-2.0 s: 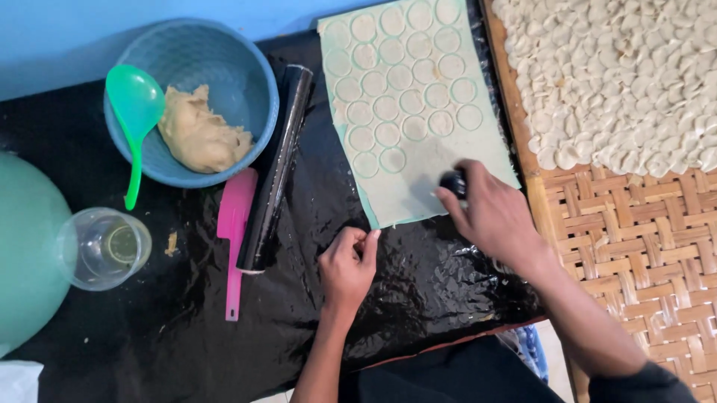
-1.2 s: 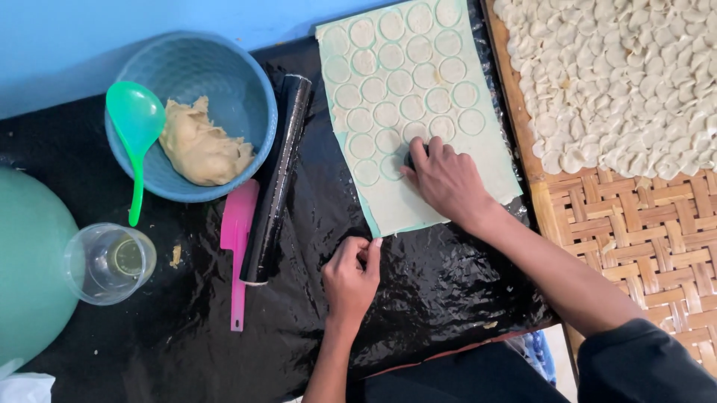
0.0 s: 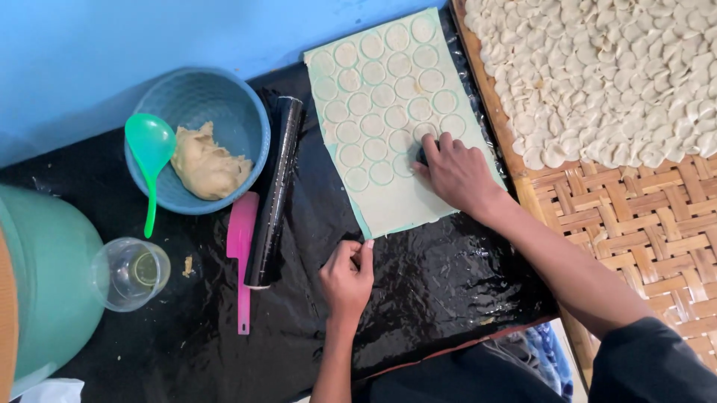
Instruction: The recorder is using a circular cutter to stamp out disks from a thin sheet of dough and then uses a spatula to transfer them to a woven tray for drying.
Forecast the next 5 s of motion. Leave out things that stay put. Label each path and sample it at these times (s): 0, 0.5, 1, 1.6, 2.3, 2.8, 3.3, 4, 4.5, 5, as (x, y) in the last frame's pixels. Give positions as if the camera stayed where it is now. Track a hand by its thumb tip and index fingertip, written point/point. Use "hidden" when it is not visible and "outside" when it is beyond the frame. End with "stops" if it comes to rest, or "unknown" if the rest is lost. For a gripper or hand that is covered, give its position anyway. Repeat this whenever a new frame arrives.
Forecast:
black round cutter: (427, 156) (426, 153) (481, 153) (438, 163) (448, 152) (465, 162) (462, 164) (394, 195) (357, 195) (358, 194)
left hand: (370, 241)/(359, 253) (367, 239)/(361, 242) (347, 235)/(355, 244) (335, 236)/(344, 247) (335, 236)/(344, 245) (338, 237)/(346, 245) (338, 237)/(346, 248) (361, 241)/(355, 241) (363, 237)/(354, 246) (362, 237)/(354, 247)
right hand: (415, 167)/(432, 145) (409, 166)/(429, 145) (474, 153)/(496, 138) (430, 175)/(445, 152) (435, 165)/(454, 152) (452, 174)/(472, 153) (450, 170)/(474, 151) (386, 203)/(399, 176) (350, 214)/(355, 184) (349, 211)/(359, 181)

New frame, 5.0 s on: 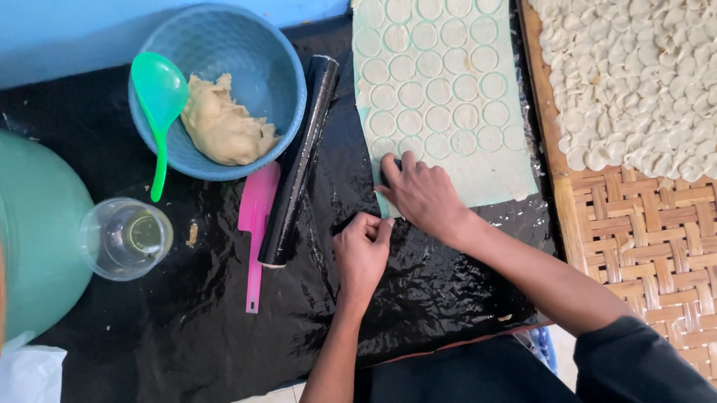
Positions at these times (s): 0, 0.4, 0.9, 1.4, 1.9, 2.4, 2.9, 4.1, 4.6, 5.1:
black round cutter: (391, 172) (390, 171) (405, 193) (404, 193) (427, 172) (423, 167) (422, 168) (435, 196) (464, 170) (446, 169)
right hand: (378, 189)/(394, 158) (377, 182)/(397, 155) (395, 213)/(406, 182) (393, 207)/(411, 177) (415, 183)/(439, 157) (408, 182)/(429, 160) (408, 185)/(427, 159) (417, 211)/(437, 183) (453, 181)/(475, 155) (435, 174)/(463, 157)

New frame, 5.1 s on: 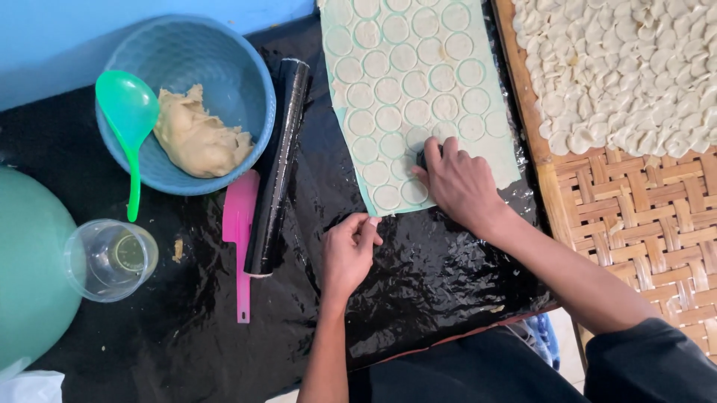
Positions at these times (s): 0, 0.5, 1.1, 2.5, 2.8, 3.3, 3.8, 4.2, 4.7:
black round cutter: (428, 159) (431, 161) (442, 188) (458, 155) (458, 153) (485, 171) (469, 180) (472, 182) (503, 157)
right hand: (417, 165)/(443, 146) (418, 169)/(442, 148) (427, 202)/(449, 180) (440, 169)/(467, 152) (439, 167)/(466, 149) (470, 172)/(494, 146) (452, 190)/(482, 170) (454, 191)/(482, 169) (484, 169)/(510, 145)

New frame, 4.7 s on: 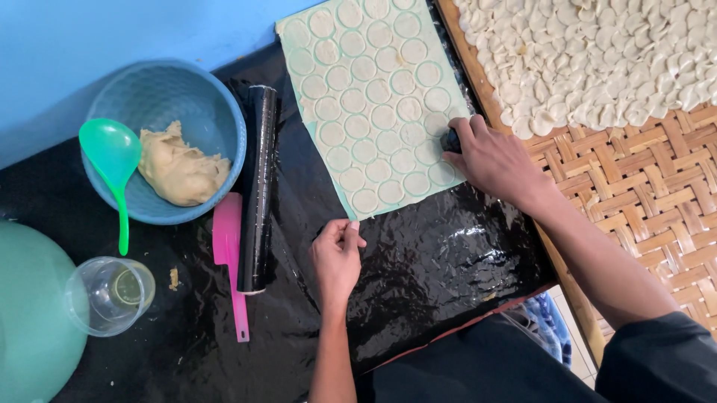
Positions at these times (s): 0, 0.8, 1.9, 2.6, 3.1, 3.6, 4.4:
black round cutter: (453, 141) (451, 137) (478, 144) (498, 156) (468, 73) (387, 52) (387, 52)
green board with dough sheet: (380, 97) (380, 97) (380, 97) (377, 92) (369, 122) (360, 129) (367, 126)
pink spatula: (230, 255) (230, 255) (230, 255) (230, 255) (230, 255) (230, 255) (179, 268)
small dough disk: (327, 109) (327, 109) (327, 109) (322, 102) (303, 114) (308, 152) (313, 153)
small dough disk: (314, 86) (314, 86) (314, 86) (309, 81) (285, 94) (288, 135) (292, 135)
left hand: (354, 223)/(356, 228) (353, 223)/(353, 226) (346, 222)/(350, 227) (301, 132)/(313, 128) (302, 156)/(307, 148) (291, 181)/(300, 167) (301, 180)/(307, 166)
right hand: (444, 156)/(463, 130) (441, 147)/(463, 127) (466, 158)/(485, 149) (495, 155)/(504, 145) (461, 75)/(476, 53) (319, 140)/(322, 102) (187, 370)/(171, 365)

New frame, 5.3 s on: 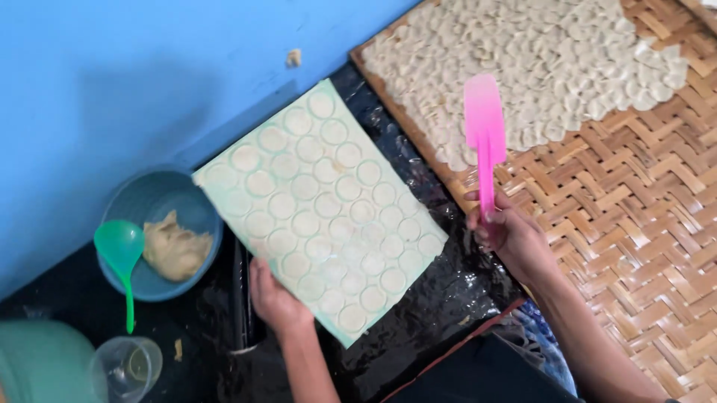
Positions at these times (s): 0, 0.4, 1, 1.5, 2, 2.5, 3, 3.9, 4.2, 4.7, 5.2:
green board with dough sheet: (319, 210) (369, 181) (408, 180) (406, 178) (406, 179) (407, 177) (406, 177) (408, 179) (409, 180) (398, 188) (402, 187)
pink spatula: (485, 143) (506, 140) (417, 185) (413, 191) (415, 191) (421, 196) (417, 190) (411, 190) (413, 193) (492, 176) (579, 166)
small dough disk: (260, 224) (321, 200) (360, 186) (359, 185) (359, 185) (359, 185) (359, 185) (360, 185) (354, 186) (455, 141) (551, 126)
small dough disk: (237, 204) (303, 177) (347, 162) (346, 163) (346, 162) (346, 162) (346, 162) (349, 163) (350, 163) (341, 169) (337, 172)
left hand: (260, 259)/(269, 241) (296, 215)/(305, 199) (320, 197)/(338, 174) (323, 197)/(338, 173) (321, 197)/(337, 173) (323, 198)/(337, 172) (323, 198)/(337, 173) (328, 197)/(340, 172) (327, 198)/(340, 172) (332, 208)/(331, 180) (328, 212)/(334, 188)
right hand: (490, 215)/(469, 198) (515, 197)/(499, 190) (448, 221)/(441, 194) (444, 224)/(436, 198) (446, 226)/(441, 200) (452, 226)/(448, 206) (447, 221)/(447, 201) (444, 214)/(438, 197) (449, 218)/(445, 208) (515, 215)/(507, 213) (591, 202)/(594, 190)

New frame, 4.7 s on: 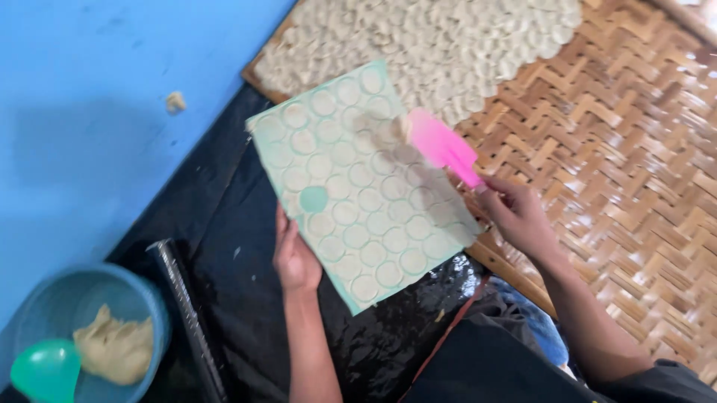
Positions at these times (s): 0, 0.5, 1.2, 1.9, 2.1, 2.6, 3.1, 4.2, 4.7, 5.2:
green board with dough sheet: (358, 186) (361, 184) (398, 193) (412, 190) (412, 189) (417, 191) (416, 193) (405, 198) stops
pink spatula: (451, 153) (535, 126) (551, 115) (412, 175) (408, 172) (412, 170) (404, 179) (552, 115) (424, 154) (395, 152)
small dough disk: (406, 127) (500, 93) stops
small dough disk: (296, 178) (292, 182) (338, 176) (352, 165) (354, 165) (357, 166) (350, 168) (510, 91) stops
left hand: (295, 221)/(289, 190) (292, 225)/(294, 198) (328, 217)/(332, 193) (340, 207)/(348, 184) (340, 207)/(349, 184) (343, 208)/(350, 184) (340, 210)/(347, 186) (333, 214)/(338, 191) (339, 211)/(344, 189) (338, 210)/(346, 188)
right hand: (481, 190)/(473, 188) (551, 161)/(552, 148) (567, 170)/(570, 140) (444, 209)/(435, 184) (442, 206)/(431, 178) (448, 200)/(438, 178) (446, 207)/(430, 190) (566, 158)/(570, 135) (454, 193)/(448, 167) (428, 188)/(418, 161)

